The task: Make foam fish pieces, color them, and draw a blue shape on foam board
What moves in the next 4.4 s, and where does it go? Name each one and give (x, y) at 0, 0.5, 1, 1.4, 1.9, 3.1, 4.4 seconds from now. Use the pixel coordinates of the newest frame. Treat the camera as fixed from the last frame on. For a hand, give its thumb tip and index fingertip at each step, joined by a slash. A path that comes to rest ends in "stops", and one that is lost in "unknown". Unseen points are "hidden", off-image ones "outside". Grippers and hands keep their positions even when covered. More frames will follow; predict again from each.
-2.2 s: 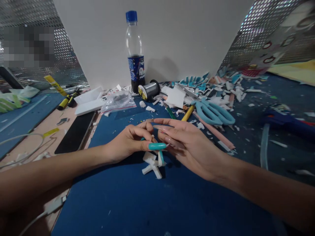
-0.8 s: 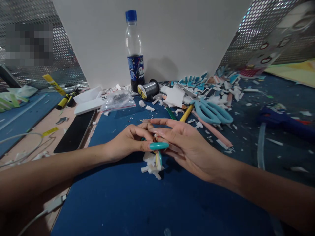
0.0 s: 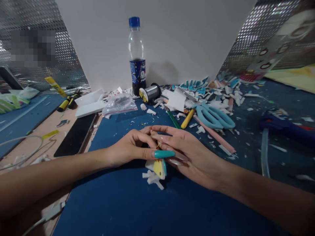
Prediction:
right hand: (155, 133)/(149, 128) (156, 132)/(151, 123) (157, 131)/(150, 123) (157, 131)/(149, 125) (156, 132)/(149, 127) (156, 135)/(149, 123) (157, 134)/(157, 133)

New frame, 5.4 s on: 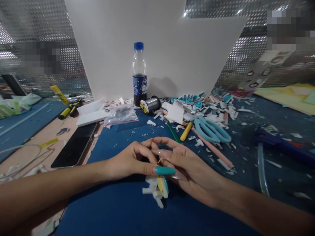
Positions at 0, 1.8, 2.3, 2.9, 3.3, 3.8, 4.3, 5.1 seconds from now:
foam fishbone keychain with metal ring: (158, 187) (158, 187) (158, 188) (159, 187) (160, 189) (160, 187) (159, 190) (161, 195)
left hand: (164, 171)/(163, 174) (163, 171)/(162, 172) (162, 173)/(161, 174) (162, 173)/(160, 175) (162, 178)/(159, 178) (161, 180)/(163, 179) (161, 180)/(160, 183) (161, 186)/(159, 187)
right hand: (158, 149)/(154, 143) (158, 147)/(152, 140) (157, 148)/(154, 145) (159, 150)/(153, 144) (158, 150)/(152, 143) (158, 151)/(152, 144) (158, 150)/(154, 146) (158, 154)/(159, 151)

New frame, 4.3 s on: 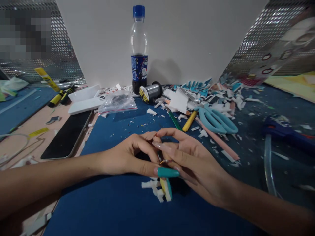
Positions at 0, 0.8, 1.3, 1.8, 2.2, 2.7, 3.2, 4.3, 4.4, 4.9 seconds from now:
foam fishbone keychain with metal ring: (161, 187) (164, 192) (165, 191) (165, 192) (165, 195) (161, 197) stops
left hand: (163, 174)/(163, 180) (163, 181)/(161, 183) (163, 183)/(170, 179) (163, 179)/(166, 185) (163, 181)/(167, 188) (164, 186)/(161, 192) (165, 188)/(158, 192) (164, 185)/(160, 189) stops
right hand: (161, 142)/(156, 138) (160, 146)/(161, 142) (160, 146)/(161, 143) (159, 147)/(159, 144) (158, 150)/(157, 145) (157, 151)/(155, 147) (157, 150)/(155, 148) stops

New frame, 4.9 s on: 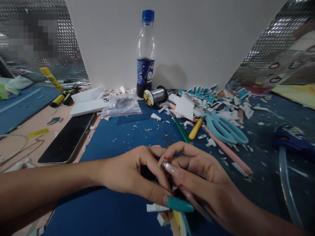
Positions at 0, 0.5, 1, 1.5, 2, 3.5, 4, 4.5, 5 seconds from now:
foam fishbone keychain with metal ring: (172, 218) (173, 218) (171, 218) (173, 220) (172, 219) (173, 219) (172, 220) (172, 224) (172, 225)
left hand: (174, 206)/(169, 210) (176, 205)/(171, 211) (179, 206)/(171, 211) (175, 204)/(173, 211) (176, 205)/(172, 212) (173, 207)/(171, 216) (170, 207)/(178, 217) (170, 208)/(180, 223) (170, 208)/(180, 223)
right hand: (167, 163)/(164, 161) (167, 164)/(165, 163) (166, 162)/(165, 163) (166, 164)/(164, 164) (166, 163)/(164, 164) (167, 165)/(165, 165) (168, 163)/(162, 164) (167, 165)/(158, 164) (166, 164)/(157, 165)

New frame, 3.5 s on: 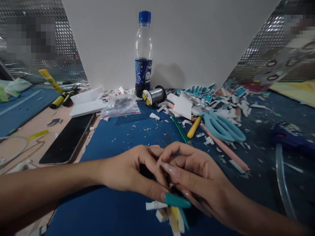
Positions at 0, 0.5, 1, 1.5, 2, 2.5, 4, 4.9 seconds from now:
foam fishbone keychain with metal ring: (169, 214) (169, 215) (169, 219) stops
left hand: (170, 203)/(168, 211) (167, 204)/(175, 212) (167, 204)/(176, 218) (168, 204)/(176, 218) (168, 205)/(173, 216) (169, 204)/(167, 212) stops
right hand: (164, 163)/(162, 163) (165, 161)/(160, 162) (164, 163)/(155, 162) (163, 162)/(155, 163) (163, 167)/(155, 165) (162, 166)/(155, 165) (161, 169)/(154, 166) (159, 170)/(154, 166)

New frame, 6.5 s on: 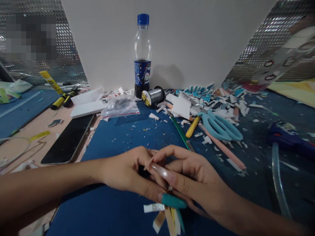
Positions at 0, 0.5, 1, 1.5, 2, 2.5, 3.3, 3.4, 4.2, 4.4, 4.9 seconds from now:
foam fishbone keychain with metal ring: (167, 216) (168, 217) (167, 216) (165, 203) (167, 198) (168, 188) (168, 182) (169, 181) (171, 181) (164, 180) (159, 181)
left hand: (166, 200)/(167, 209) (166, 201)/(169, 210) (166, 201)/(168, 207) (168, 184)/(168, 193) (175, 160)/(175, 186) (164, 145)/(163, 161) (160, 134)/(153, 151) (162, 136)/(155, 150) (165, 145)/(149, 150) (159, 133)/(150, 148) (158, 131)/(145, 151)
right hand: (158, 168)/(155, 165) (159, 166)/(154, 164) (159, 166)/(155, 164) (164, 154)/(158, 152) (164, 148)/(161, 145) (182, 134)/(172, 140) (189, 131)/(179, 140) (189, 132)/(180, 140) (189, 131)/(182, 142) (188, 131)/(180, 141) (186, 131)/(178, 141)

